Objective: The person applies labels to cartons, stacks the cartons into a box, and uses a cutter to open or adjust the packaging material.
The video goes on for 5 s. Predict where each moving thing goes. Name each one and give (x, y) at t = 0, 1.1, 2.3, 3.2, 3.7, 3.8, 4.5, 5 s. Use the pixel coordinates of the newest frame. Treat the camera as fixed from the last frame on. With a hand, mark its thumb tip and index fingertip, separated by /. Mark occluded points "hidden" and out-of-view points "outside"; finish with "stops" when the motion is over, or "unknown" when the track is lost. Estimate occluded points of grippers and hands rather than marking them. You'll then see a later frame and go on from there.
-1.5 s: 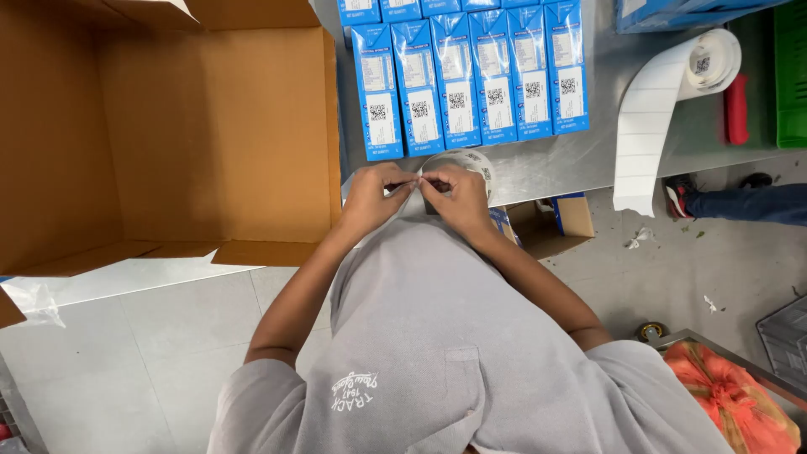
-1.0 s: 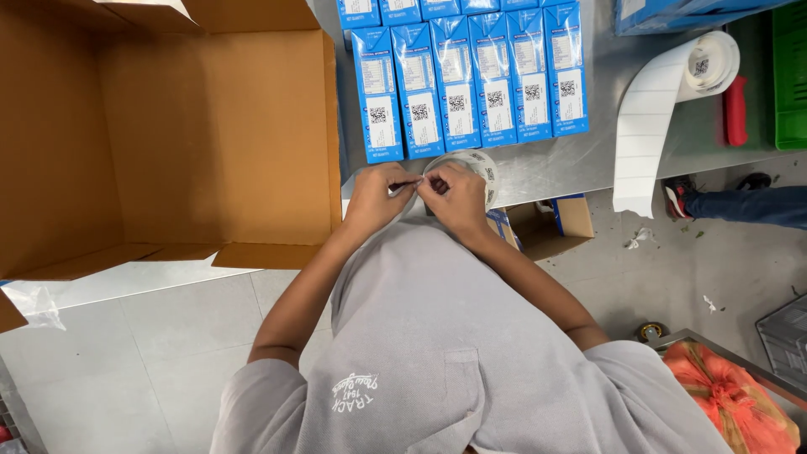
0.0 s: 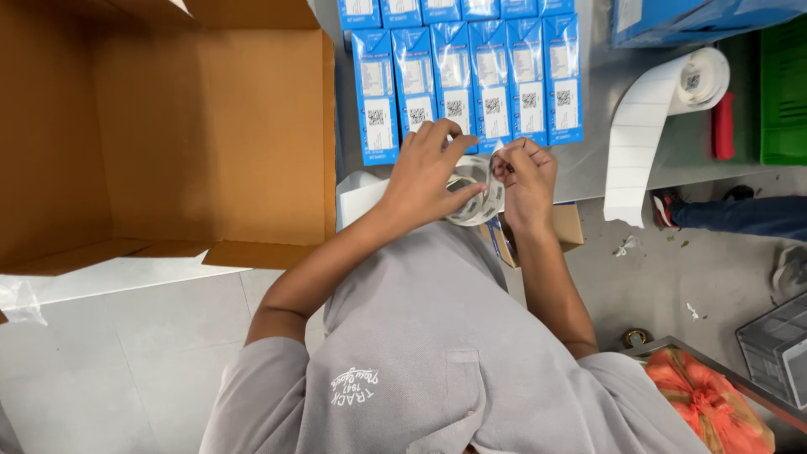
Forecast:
white QR label: (497, 154) (544, 37) outside hidden hidden hidden hidden hidden
left hand: (484, 190)/(474, 144) (497, 113)/(496, 94) (465, 116)/(466, 111) (434, 125)/(437, 118) (430, 128)/(433, 121) stops
right hand: (507, 149)/(507, 159) (560, 25)/(569, 23) outside outside outside outside outside outside

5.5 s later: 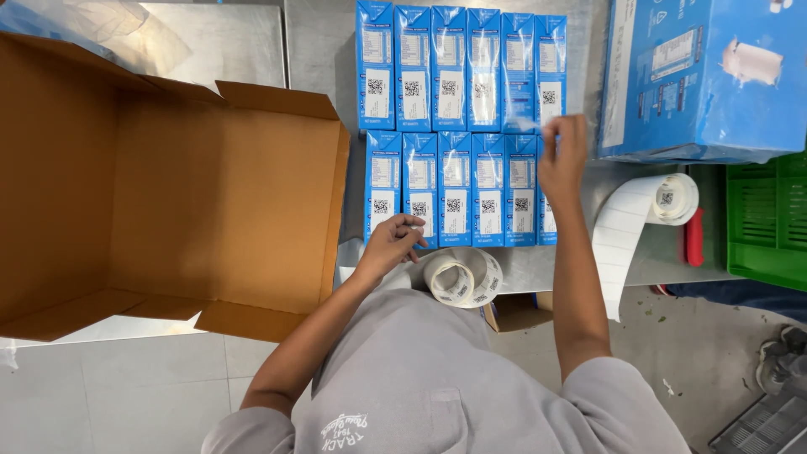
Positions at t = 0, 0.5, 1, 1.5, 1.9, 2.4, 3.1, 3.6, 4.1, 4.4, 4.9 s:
roll of QR labels: (462, 277) (462, 277) (462, 277) (462, 277) (462, 277) (462, 277) (462, 277) (462, 277) (462, 277) (462, 277) (443, 282)
white QR label: (523, 124) (508, 178) (502, 185) (514, 175) (513, 154) (514, 102) (511, 94) (513, 89) (514, 96) stops
left hand: (419, 231)/(423, 224) (470, 199)/(471, 181) (480, 208)/(486, 188) (501, 188)/(500, 167) (509, 172)/(506, 155) (517, 120)/(486, 100) (512, 104)/(488, 85) (511, 127)/(488, 108) (437, 233)/(426, 222) (390, 244)/(378, 237) (375, 308)/(377, 278)
right hand: (546, 125)/(550, 133) (524, 179)/(531, 181) (520, 186)/(529, 186) (532, 173)/(541, 172) (528, 139)/(549, 138) (517, 82)/(531, 81) (516, 68)/(539, 54) (505, 94)/(552, 59) (484, 130)/(523, 83) (486, 159)/(517, 116) (435, 328)/(448, 301)

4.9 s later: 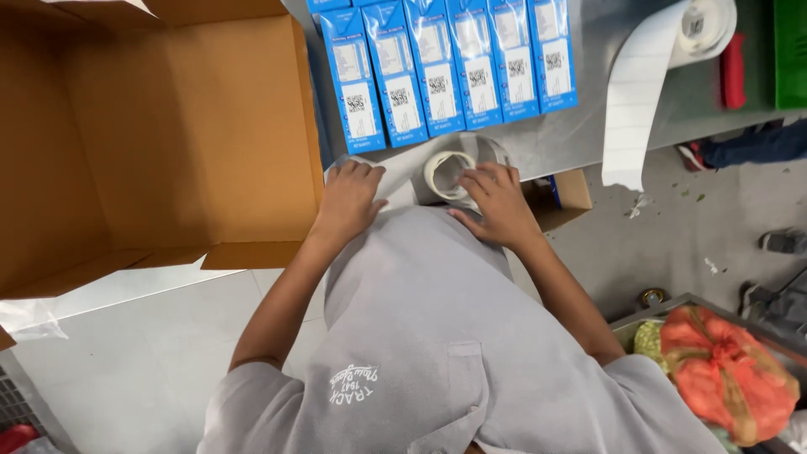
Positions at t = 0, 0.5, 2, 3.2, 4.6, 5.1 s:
roll of QR labels: (456, 174) (522, 166) (623, 74) stops
red-handled knife: (733, 53) (733, 53) (677, 130) (628, 68) stops
open brown cardboard box: (120, 149) (120, 149) (120, 149) (120, 149) (183, 113) (221, 115)
blue milk carton: (353, 82) (353, 82) (353, 82) (353, 82) (28, 39) outside
left hand: (385, 205)/(381, 172) (404, 212)/(408, 176) outside (127, 216)/(109, 214) (52, 291)/outside (109, 280)/(90, 263)
right hand: (451, 213)/(460, 182) (513, 190)/(524, 192) (668, 197)/(682, 192) (346, 122)/(375, 96) (83, 75)/(97, 15) (57, 44)/outside

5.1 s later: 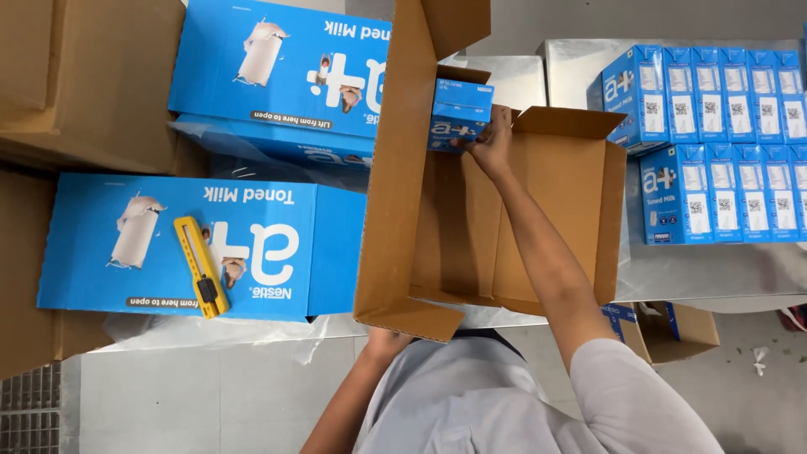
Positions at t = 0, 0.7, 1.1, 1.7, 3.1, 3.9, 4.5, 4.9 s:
open brown cardboard box: (454, 202) (399, 191) (407, 200) (453, 209) (418, 207) (406, 200) (400, 211) (403, 217)
blue milk carton: (681, 194) (681, 194) (662, 181) (690, 152) (446, 147) stops
blue milk carton: (724, 193) (724, 193) (724, 193) (724, 193) (710, 193) (725, 196) (459, 220) (440, 185)
left hand: (430, 318)/(421, 300) (376, 280)/(360, 271) (376, 296)/(360, 284) (389, 317)/(385, 304) (383, 303)/(360, 289) (369, 301)/(353, 288) (375, 302)/(360, 299) (380, 304)/(353, 299)
right hand: (451, 139)/(475, 108) (502, 135)/(536, 108) (630, 179)/(688, 171) (651, 185)/(692, 151) (663, 207)/(725, 197) (699, 208)/(740, 209) (471, 223)/(485, 201) (448, 207)/(480, 189)

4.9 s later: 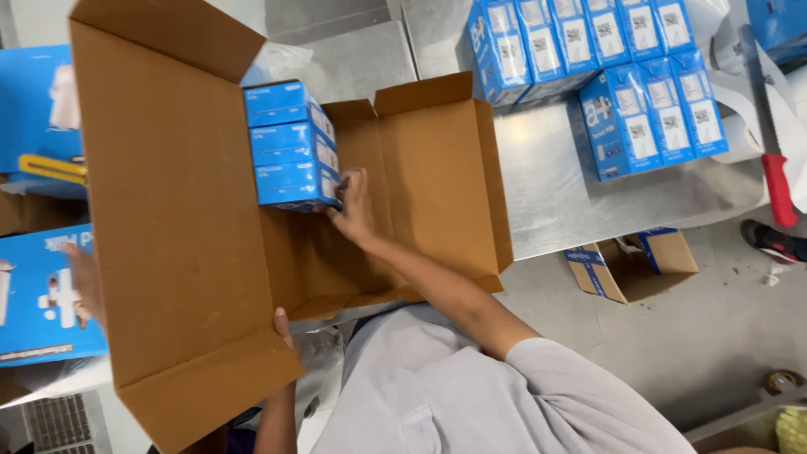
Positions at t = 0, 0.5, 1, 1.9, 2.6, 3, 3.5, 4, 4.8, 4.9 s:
open brown cardboard box: (290, 221) (282, 212) (303, 213) (290, 221) (294, 211) (280, 212) (312, 228) (311, 236) (302, 223) (302, 220)
blue milk carton: (622, 122) (622, 122) (617, 115) (520, 163) (309, 215) (318, 230) stops
blue milk carton: (499, 48) (499, 48) (499, 48) (499, 48) (499, 48) (499, 48) (503, 58) (496, 65) (372, 259) (352, 271)
left hand: (277, 309)/(256, 310) (276, 307)/(261, 306) (290, 297)/(278, 291) (279, 307)/(267, 297) (286, 302)/(284, 295) (271, 308)/(267, 296) (299, 298)/(289, 290) (305, 294)/(296, 287) (287, 297)/(270, 290) (291, 297)/(274, 287)
right hand: (319, 202)/(345, 177) (559, 120)/(613, 99) (593, 125)/(620, 108) (505, 198)/(509, 155) (329, 229)/(347, 196) (445, 65)/(481, 26) (486, 32)/outside (472, 38)/outside (380, 272)/(360, 224) (362, 280)/(344, 239)

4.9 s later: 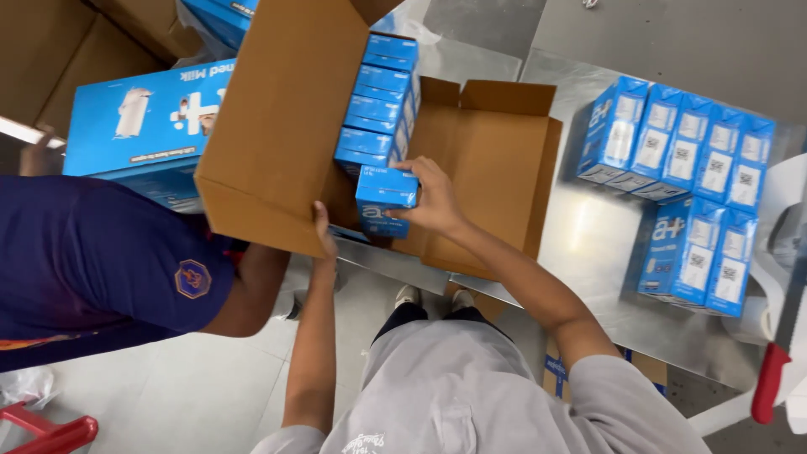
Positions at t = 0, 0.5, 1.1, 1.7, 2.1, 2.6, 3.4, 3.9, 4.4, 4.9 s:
open brown cardboard box: (366, 151) (377, 147) (340, 161) (351, 166) (359, 169) (362, 173) (361, 171) (352, 165) (359, 171) (352, 162)
blue milk carton: (685, 251) (685, 251) (685, 251) (684, 245) (648, 260) (429, 250) (368, 251) (343, 246) (348, 241) (348, 241)
blue milk carton: (386, 199) (368, 173) (363, 208) stops
left hand: (319, 205)/(310, 191) (335, 223)/(331, 200) (301, 220)/(292, 205) (309, 229)/(308, 218) (351, 254)/(324, 237) (349, 262)/(327, 276) (335, 274)/(327, 257) (334, 270)/(321, 250) (334, 260)/(326, 245) (324, 233)/(302, 221)
right hand: (388, 214)/(396, 170) (366, 194)/(414, 144) (612, 221)/(641, 207) (659, 258)/(714, 253) (625, 298)/(660, 266) (424, 266)/(433, 237) (406, 243)/(413, 237) (372, 240)/(383, 232) (688, 265)/(761, 277) (695, 255)/(733, 246)

